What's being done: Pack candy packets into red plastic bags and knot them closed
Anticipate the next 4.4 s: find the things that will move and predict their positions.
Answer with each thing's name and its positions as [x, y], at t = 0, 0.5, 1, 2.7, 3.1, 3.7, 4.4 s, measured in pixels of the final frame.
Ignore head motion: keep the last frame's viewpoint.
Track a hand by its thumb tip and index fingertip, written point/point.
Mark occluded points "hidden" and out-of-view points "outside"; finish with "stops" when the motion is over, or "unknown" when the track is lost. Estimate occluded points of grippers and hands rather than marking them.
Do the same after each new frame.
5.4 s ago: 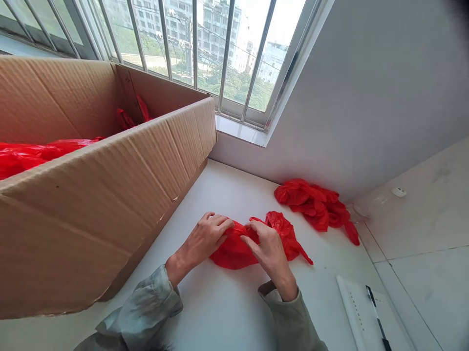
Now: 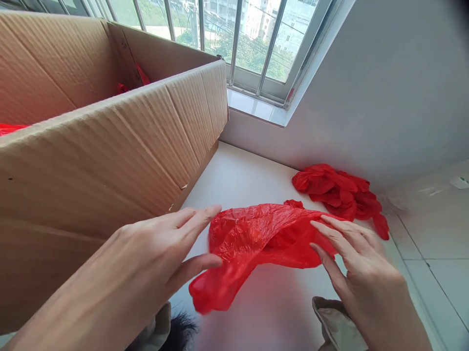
red plastic bag with candy: [260, 242] [266, 247] [270, 239] [269, 254] [281, 263] [281, 271] [267, 268]
left hand: [221, 264]/[224, 215] [208, 261]/[242, 246] [223, 238]/[237, 195] [180, 305]/[185, 221] unknown
right hand: [320, 244]/[313, 223] [321, 233]/[312, 219] [340, 235]/[329, 226] unknown

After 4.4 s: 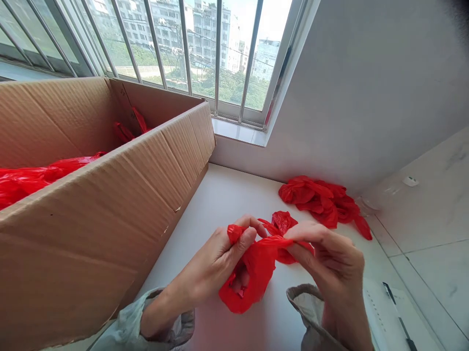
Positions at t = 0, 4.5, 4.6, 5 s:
black and clear pen: [399, 317] [435, 320] [463, 328] outside
white notepad: [388, 318] [388, 318] [388, 318] [408, 337]
right hand: [283, 247]/[281, 248] [400, 317]/[415, 339] [421, 320]/[417, 334] outside/[432, 349]

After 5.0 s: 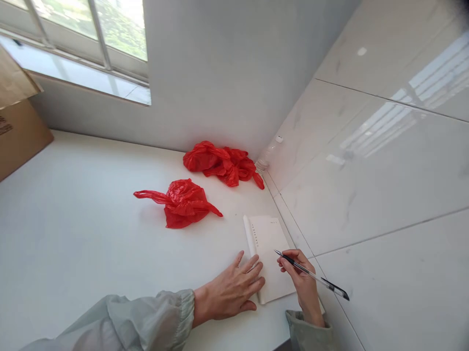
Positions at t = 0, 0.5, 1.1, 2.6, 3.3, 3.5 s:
black and clear pen: [311, 274] [63, 280] [103, 264] [154, 261] [159, 258] [160, 258]
white notepad: [270, 255] [198, 273] [183, 260] stops
left hand: [260, 306]/[265, 279] outside/[183, 329] [194, 331]/[177, 342] stops
right hand: [282, 257]/[282, 255] [200, 263]/[204, 267] [182, 267]/[186, 275] [183, 271]/[187, 282] stops

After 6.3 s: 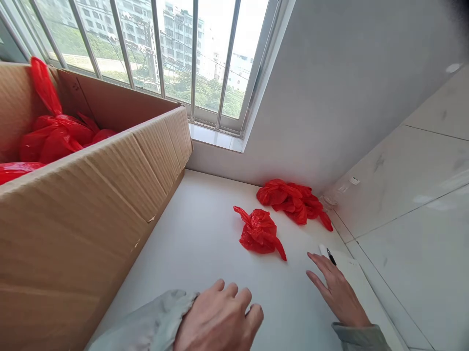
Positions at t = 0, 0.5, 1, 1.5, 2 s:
red plastic bag: [259, 232] [249, 235] [235, 285] [240, 273] [236, 255]
right hand: [309, 271]/[305, 255] [256, 236]/[251, 230] [257, 260]/[248, 255] [270, 261]/[274, 263] [268, 263]/[263, 242]

